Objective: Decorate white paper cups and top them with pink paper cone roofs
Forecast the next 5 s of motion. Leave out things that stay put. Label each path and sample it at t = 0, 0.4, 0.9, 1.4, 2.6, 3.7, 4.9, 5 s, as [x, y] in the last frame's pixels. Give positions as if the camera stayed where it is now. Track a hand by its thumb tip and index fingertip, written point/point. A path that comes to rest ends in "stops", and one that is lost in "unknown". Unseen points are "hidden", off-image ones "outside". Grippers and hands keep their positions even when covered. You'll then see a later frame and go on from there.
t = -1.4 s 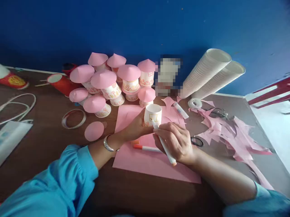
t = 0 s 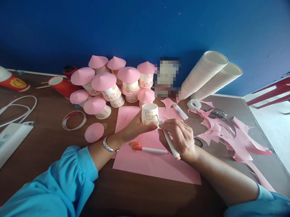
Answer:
white marker with orange-brown end: [169, 139] [169, 137] [169, 138] [169, 137] [168, 119] [170, 144] [175, 115] [173, 116]
left hand: [160, 125]/[156, 121] [160, 126]/[157, 121] [159, 126]/[157, 121] [159, 126]/[157, 122] [154, 129]/[158, 114] [158, 126]/[154, 113] [152, 125]/[154, 113] [149, 124]/[155, 111]
right hand: [163, 128]/[159, 128] [164, 128]/[160, 128] [163, 127]/[160, 128] [163, 127]/[160, 128] [154, 130]/[162, 109] [161, 134]/[156, 132] [155, 131]/[168, 105] [153, 134]/[165, 105]

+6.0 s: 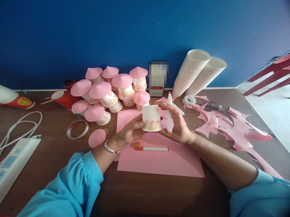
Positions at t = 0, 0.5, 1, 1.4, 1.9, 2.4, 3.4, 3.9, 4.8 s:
white paper cup with drawn flowers and windows: [151, 118] [145, 115] [143, 113] [140, 112] [144, 113] [142, 116] [146, 118] stops
white marker with orange-brown end: [169, 113] [166, 115] [172, 119] [172, 125] [175, 131] [170, 141] [168, 138] [167, 137] [166, 140]
left hand: [146, 122]/[156, 116] [155, 123]/[146, 110] [152, 121]/[142, 109] [134, 115]/[148, 112] [145, 117]/[149, 112] [136, 119]/[149, 111] [143, 123]/[147, 119] [143, 123]/[147, 120] [144, 123]/[151, 113]
right hand: [156, 126]/[161, 105] [153, 126]/[158, 106] [165, 123]/[162, 109] [165, 131]/[160, 112] [164, 128]/[160, 121] [159, 135]/[157, 130] [159, 131]/[156, 125] [160, 130]/[156, 126] [157, 132]/[155, 130]

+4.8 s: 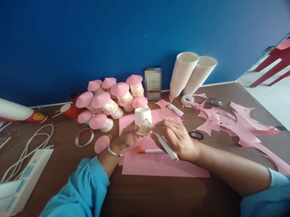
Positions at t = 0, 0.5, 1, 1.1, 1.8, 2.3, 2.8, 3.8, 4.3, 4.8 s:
left hand: [142, 126]/[149, 116] [140, 125]/[148, 117] [141, 125]/[148, 116] [140, 125]/[148, 116] [151, 125]/[147, 116] [153, 125]/[144, 115] [151, 124]/[141, 114] [154, 129]/[146, 117] [153, 128]/[144, 119] [153, 128]/[144, 120]

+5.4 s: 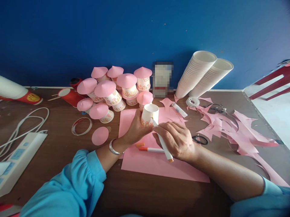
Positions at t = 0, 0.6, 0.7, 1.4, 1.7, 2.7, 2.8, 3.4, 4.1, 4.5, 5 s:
left hand: [156, 125]/[147, 115] [156, 124]/[148, 113] [156, 124]/[148, 113] [155, 124]/[151, 115] [155, 123]/[154, 117] [152, 123]/[155, 117] [151, 123]/[154, 118] [156, 128]/[154, 117] [158, 131]/[154, 117] stops

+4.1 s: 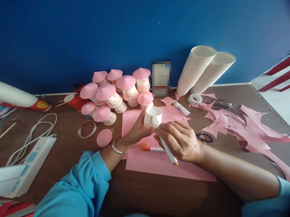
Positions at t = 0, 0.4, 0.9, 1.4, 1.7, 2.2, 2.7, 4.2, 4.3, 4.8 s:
white marker with orange-brown end: [164, 143] [164, 143] [164, 142] [166, 142] [167, 141] [168, 140] [168, 139] [173, 145] [172, 142] [168, 133]
left hand: [159, 131]/[155, 117] [159, 131]/[155, 117] [159, 130]/[154, 117] [158, 128]/[154, 118] [157, 126]/[154, 120] [156, 127]/[156, 124] [154, 128]/[156, 125] [150, 126]/[158, 117] [150, 125]/[157, 117] [156, 124]/[157, 118]
right hand: [157, 135]/[155, 132] [157, 135]/[155, 133] [157, 134]/[154, 133] [159, 134]/[155, 130] [160, 133]/[155, 130] [160, 132]/[157, 129] [161, 130]/[159, 126] [162, 136]/[160, 134] [162, 136]/[160, 133] [163, 132]/[159, 125]

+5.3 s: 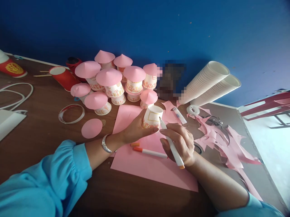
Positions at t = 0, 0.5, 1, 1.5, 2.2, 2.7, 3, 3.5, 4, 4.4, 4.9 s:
white marker with orange-brown end: [172, 143] [171, 142] [170, 143] [169, 147] [162, 149] [161, 147] [162, 147] [165, 145] [168, 143] stops
right hand: [163, 139]/[160, 132] [162, 136]/[159, 130] [162, 137]/[158, 133] [161, 138]/[158, 135] [154, 141]/[152, 138] [154, 139]/[151, 135] [154, 139]/[152, 134] [158, 137]/[155, 131] [161, 135]/[157, 130] [162, 133]/[158, 128] [162, 135]/[160, 130]

